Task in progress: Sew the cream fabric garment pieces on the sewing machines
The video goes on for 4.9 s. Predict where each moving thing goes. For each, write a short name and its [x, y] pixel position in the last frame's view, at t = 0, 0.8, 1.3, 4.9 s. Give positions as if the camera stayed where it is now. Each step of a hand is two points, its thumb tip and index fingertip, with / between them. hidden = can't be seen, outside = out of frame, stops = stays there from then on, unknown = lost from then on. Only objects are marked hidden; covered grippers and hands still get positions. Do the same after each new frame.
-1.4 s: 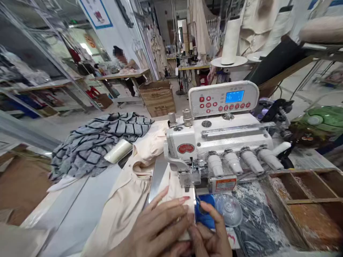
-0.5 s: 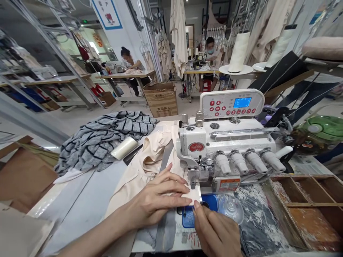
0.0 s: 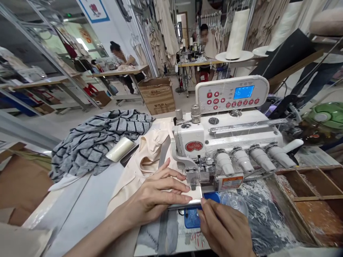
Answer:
cream fabric garment: [145, 166] [139, 178] [138, 170] hidden
left hand: [178, 195]/[190, 202] [174, 151]/[184, 161] [156, 193]/[174, 200] outside/[3, 219]
right hand: [203, 212]/[198, 205] [200, 204]/[198, 190] [187, 223]/[178, 207] unknown

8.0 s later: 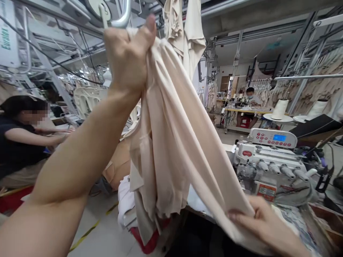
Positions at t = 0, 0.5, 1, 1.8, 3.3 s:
cream fabric garment: [180, 136] [257, 174] [216, 227] [213, 210] [231, 201]
left hand: [149, 19]/[139, 52] [173, 76]/[185, 118] [214, 209]/[218, 202] [216, 193]/[216, 198] [234, 187]/[241, 184]

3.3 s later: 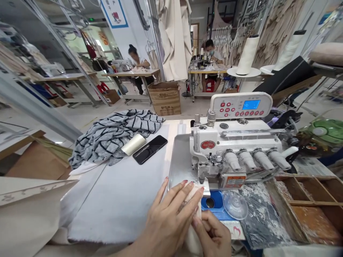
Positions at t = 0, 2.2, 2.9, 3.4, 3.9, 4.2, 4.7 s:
cream fabric garment: [190, 225] [188, 215] [184, 207] [176, 195] [182, 218] [175, 224] [197, 227]
left hand: [193, 207]/[203, 190] [178, 178]/[185, 168] [186, 176]/[195, 176] [181, 149]/[192, 147] [180, 187]/[187, 178] [182, 181]/[178, 177] [196, 194]/[195, 201]
right hand: [193, 218]/[194, 233] [207, 226]/[212, 221] [189, 224]/[189, 221] unknown

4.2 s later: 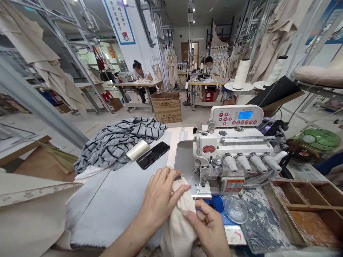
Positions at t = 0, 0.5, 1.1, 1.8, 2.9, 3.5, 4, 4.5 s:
cream fabric garment: [180, 221] [200, 224] [195, 222] [205, 220] [198, 215] [190, 208] [190, 213] [178, 223]
left hand: [185, 181]/[182, 179] [198, 193]/[198, 200] [187, 191]/[197, 191] [200, 197]/[207, 189] [194, 181]/[199, 181] [177, 172]/[183, 166] [173, 204]/[168, 196] [150, 202]/[154, 199]
right hand: [187, 209]/[182, 215] [207, 219]/[205, 230] [195, 203]/[190, 213] [209, 202]/[205, 212] [207, 205]/[205, 209] [205, 218]/[206, 208] [202, 224]/[207, 219] [211, 243]/[206, 248]

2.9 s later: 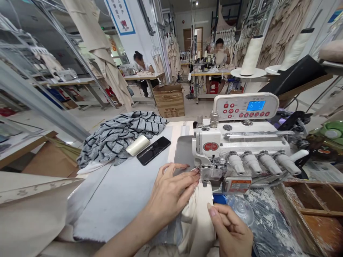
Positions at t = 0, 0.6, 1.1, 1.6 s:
cream fabric garment: [197, 221] [188, 212] [190, 216] [175, 229]
left hand: [193, 183]/[199, 183] [176, 171]/[183, 165] [170, 206]/[167, 196] [145, 205]/[151, 199]
right hand: [208, 210]/[206, 213] [205, 225]/[208, 212] [202, 230]/[208, 223] [212, 255]/outside

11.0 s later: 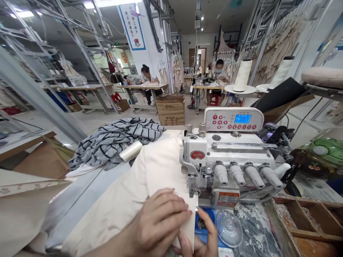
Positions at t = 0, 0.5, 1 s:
cream fabric garment: [147, 189] [147, 185] [129, 203]
left hand: [179, 206]/[192, 206] [187, 186]/[188, 187] [156, 253]/[177, 223]

